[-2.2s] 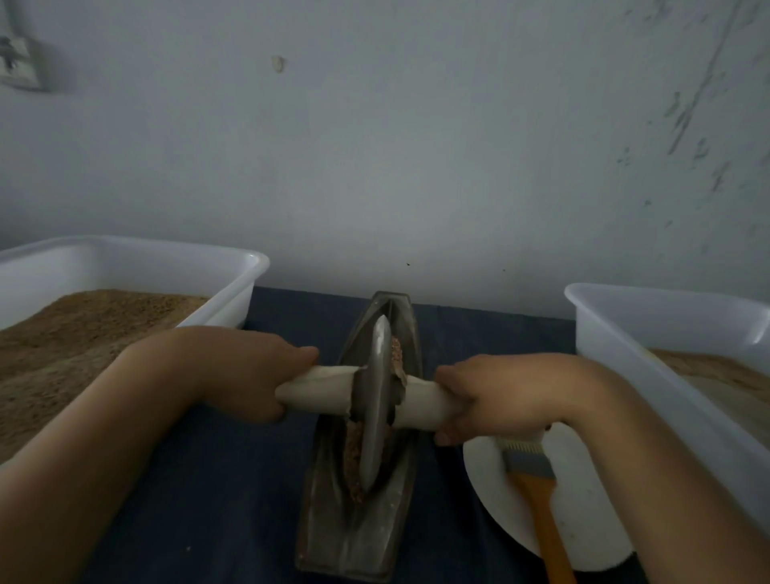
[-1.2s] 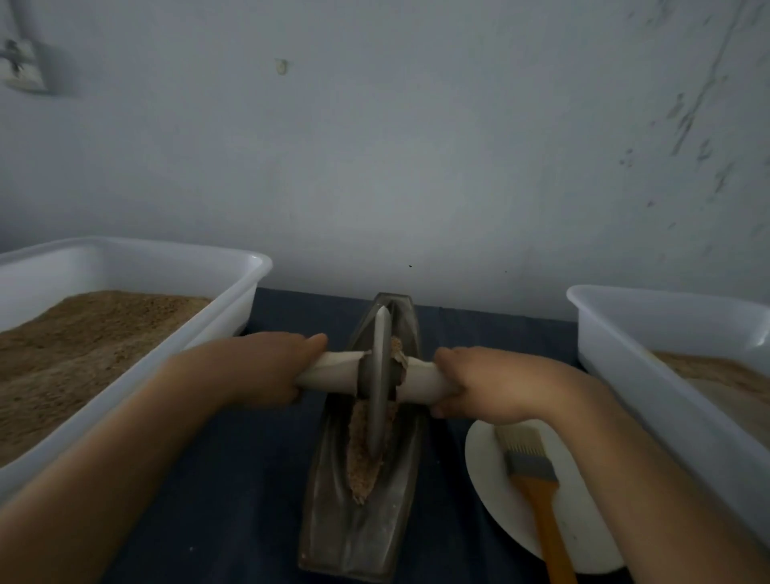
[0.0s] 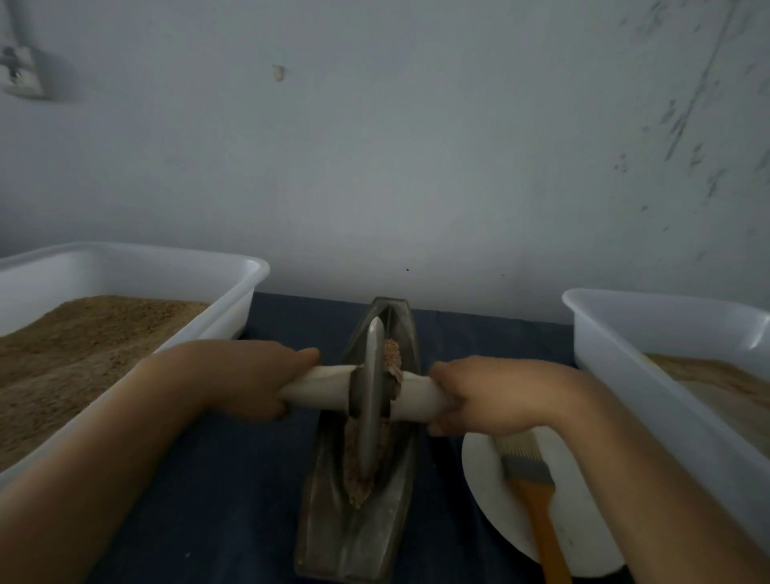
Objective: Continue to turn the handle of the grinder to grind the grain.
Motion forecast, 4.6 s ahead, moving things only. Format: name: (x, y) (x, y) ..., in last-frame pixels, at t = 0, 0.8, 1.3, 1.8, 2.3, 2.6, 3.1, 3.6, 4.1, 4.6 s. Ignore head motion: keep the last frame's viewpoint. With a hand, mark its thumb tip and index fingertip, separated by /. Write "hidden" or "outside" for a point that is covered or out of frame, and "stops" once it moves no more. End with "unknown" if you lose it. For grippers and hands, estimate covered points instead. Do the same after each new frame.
metal grinding wheel with wrapped wooden handle: (373, 393) (380, 358) (374, 383) (379, 347) (367, 395) (378, 361) (377, 371) (377, 371) (377, 364) (377, 379)
left hand: (301, 412)/(317, 384) (323, 359)/(336, 327) (309, 391)/(326, 365) (327, 351)/(338, 323) (295, 415)/(316, 391) (318, 366)/(328, 339) (318, 380)/(335, 346) (311, 383)/(323, 357) (319, 371)/(335, 337) (312, 388)/(326, 362)
right hand: (421, 427)/(429, 400) (430, 373)/(430, 356) (421, 415)/(427, 390) (437, 362)/(429, 343) (417, 430)/(431, 407) (427, 381)/(429, 359) (429, 391)/(429, 369) (420, 397)/(426, 373) (425, 383)/(429, 362) (424, 413)/(429, 384)

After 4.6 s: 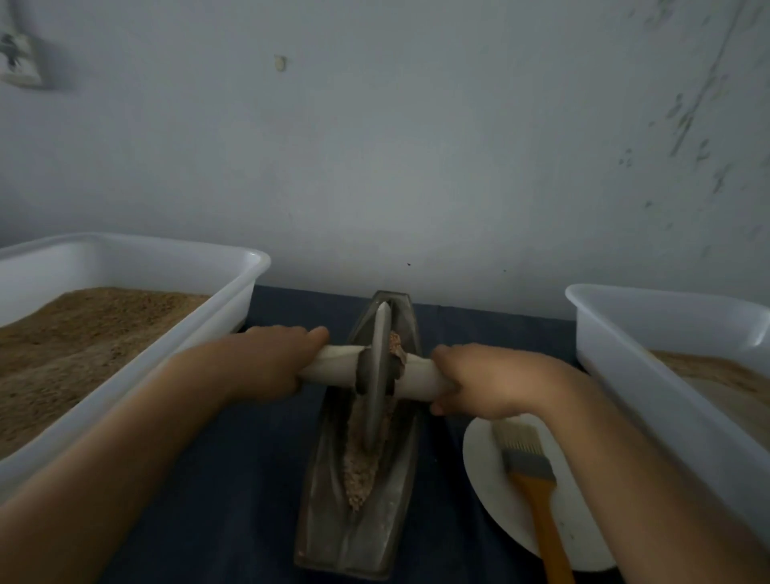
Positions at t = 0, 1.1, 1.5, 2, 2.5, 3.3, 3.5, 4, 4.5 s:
metal grinding wheel with wrapped wooden handle: (379, 372) (381, 371) (387, 341) (375, 389) (390, 337) (382, 359) (385, 338) (373, 390) (384, 343)
left hand: (313, 380)/(328, 354) (317, 372)/(335, 343) (325, 346)/(342, 313) (302, 399)/(322, 373) (326, 339)/(342, 308) (314, 364)/(330, 334) (319, 341)/(337, 312) (297, 402)/(322, 377) (318, 347)/(334, 318)
right hand: (426, 406)/(431, 378) (423, 408)/(429, 379) (436, 360)/(432, 338) (427, 430)/(434, 400) (440, 360)/(432, 330) (433, 379)/(433, 356) (436, 358)/(431, 332) (427, 427)/(429, 389) (435, 361)/(431, 337)

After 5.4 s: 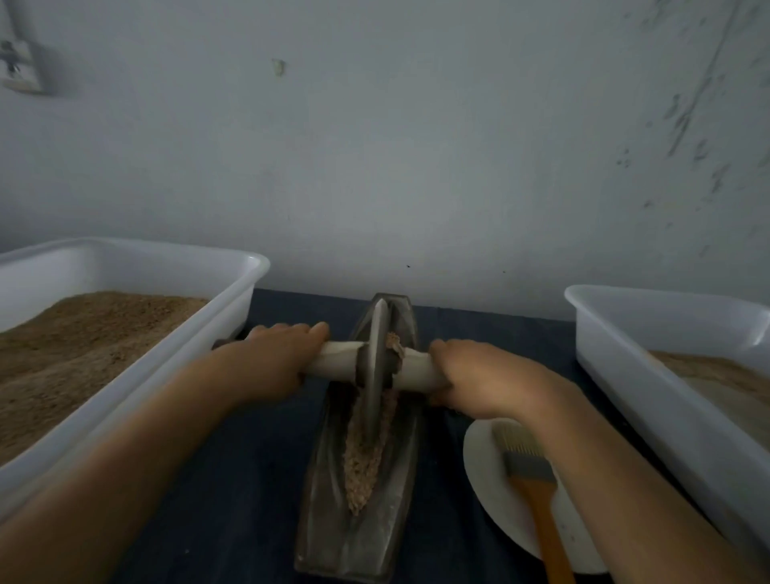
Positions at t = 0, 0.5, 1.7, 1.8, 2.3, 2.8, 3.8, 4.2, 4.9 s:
metal grinding wheel with wrapped wooden handle: (377, 366) (379, 360) (375, 378) (372, 394) (383, 352) (376, 385) (379, 371) (369, 387) (380, 362)
left hand: (314, 371)/(328, 346) (320, 367)/(339, 333) (310, 395)/(333, 368) (298, 414)/(323, 386) (320, 356)/(332, 329) (304, 399)/(328, 366) (313, 378)/(335, 341) (295, 411)/(318, 382) (319, 368)/(334, 338)
right hand: (426, 391)/(430, 365) (435, 377)/(430, 355) (427, 411)/(429, 381) (425, 431)/(428, 398) (430, 368)/(430, 344) (425, 417)/(426, 383) (426, 395)/(429, 366) (421, 421)/(424, 392) (428, 380)/(429, 357)

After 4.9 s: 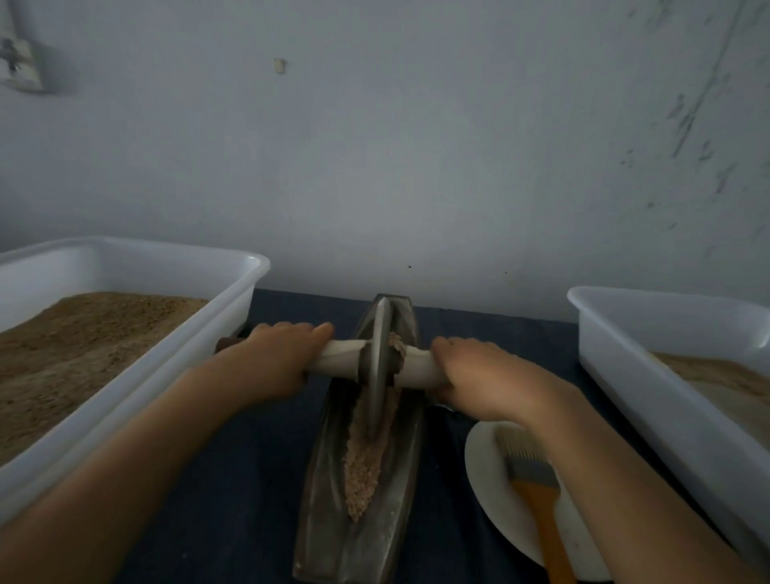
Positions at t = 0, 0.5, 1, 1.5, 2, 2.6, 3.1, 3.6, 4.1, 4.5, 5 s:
metal grinding wheel with wrapped wooden handle: (380, 364) (376, 373) (382, 354) (374, 385) (383, 338) (373, 391) (389, 342) (374, 400) (386, 346) (382, 373) (381, 367)
left hand: (318, 370)/(334, 339) (311, 382)/(328, 353) (324, 358)/(337, 326) (303, 405)/(323, 378) (320, 345)/(338, 317) (297, 408)/(325, 380) (323, 344)/(339, 316) (296, 416)/(319, 394) (324, 349)/(339, 320) (315, 379)/(335, 350) (314, 379)/(332, 350)
right hand: (429, 383)/(429, 359) (426, 402)/(428, 374) (432, 371)/(430, 350) (423, 421)/(429, 394) (437, 353)/(429, 332) (424, 432)/(427, 402) (434, 361)/(432, 341) (425, 444)/(427, 414) (432, 362)/(432, 343) (427, 405)/(429, 376) (423, 395)/(427, 369)

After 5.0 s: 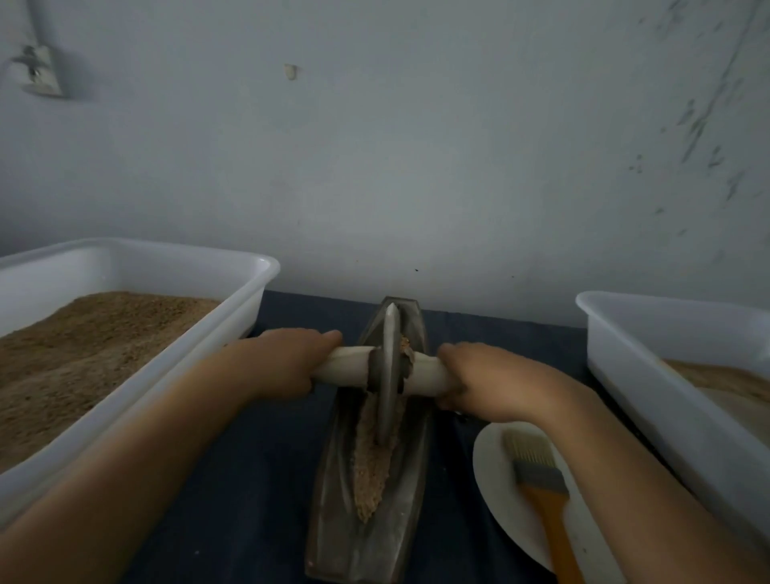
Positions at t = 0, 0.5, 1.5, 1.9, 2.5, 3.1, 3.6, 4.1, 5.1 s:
metal grinding wheel with wrapped wooden handle: (390, 370) (391, 361) (391, 354) (384, 402) (392, 347) (384, 395) (391, 348) (379, 401) (382, 403)
left hand: (323, 381)/(341, 352) (330, 362)/(347, 331) (330, 355)/(346, 325) (304, 418)/(331, 390) (332, 352)/(347, 322) (309, 408)/(333, 386) (330, 351)/(345, 323) (303, 419)/(329, 396) (305, 418)/(331, 394)
right hand: (431, 398)/(436, 372) (439, 380)/(439, 358) (441, 371)/(438, 349) (436, 447)/(437, 414) (437, 363)/(435, 340) (436, 437)/(442, 408) (435, 368)/(437, 343) (434, 442)/(438, 415) (437, 448)/(443, 418)

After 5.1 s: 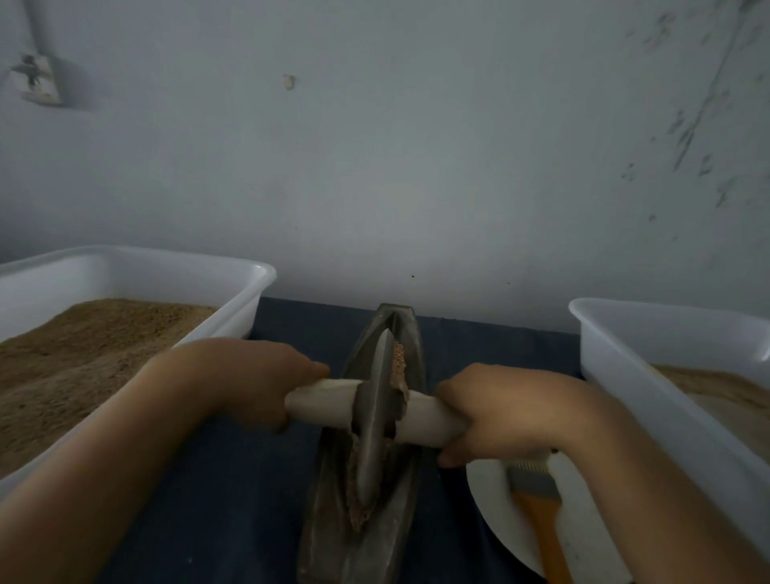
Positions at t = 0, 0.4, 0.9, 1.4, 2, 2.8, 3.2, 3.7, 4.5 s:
metal grinding wheel with wrapped wooden handle: (377, 409) (384, 368) (383, 377) (380, 389) (383, 382) (386, 354) (377, 403) (383, 376) (369, 411)
left hand: (300, 424)/(326, 401) (322, 370)/(339, 342) (317, 385)/(339, 353) (313, 396)/(332, 372) (317, 394)/(340, 363) (322, 359)/(339, 330) (306, 419)/(331, 395) (317, 385)/(332, 358) (293, 438)/(327, 411)
right hand: (430, 454)/(437, 424) (434, 389)/(434, 371) (432, 398)/(430, 374) (428, 428)/(434, 406) (429, 409)/(430, 379) (431, 373)/(431, 350) (430, 438)/(434, 415) (429, 402)/(428, 373) (426, 451)/(437, 426)

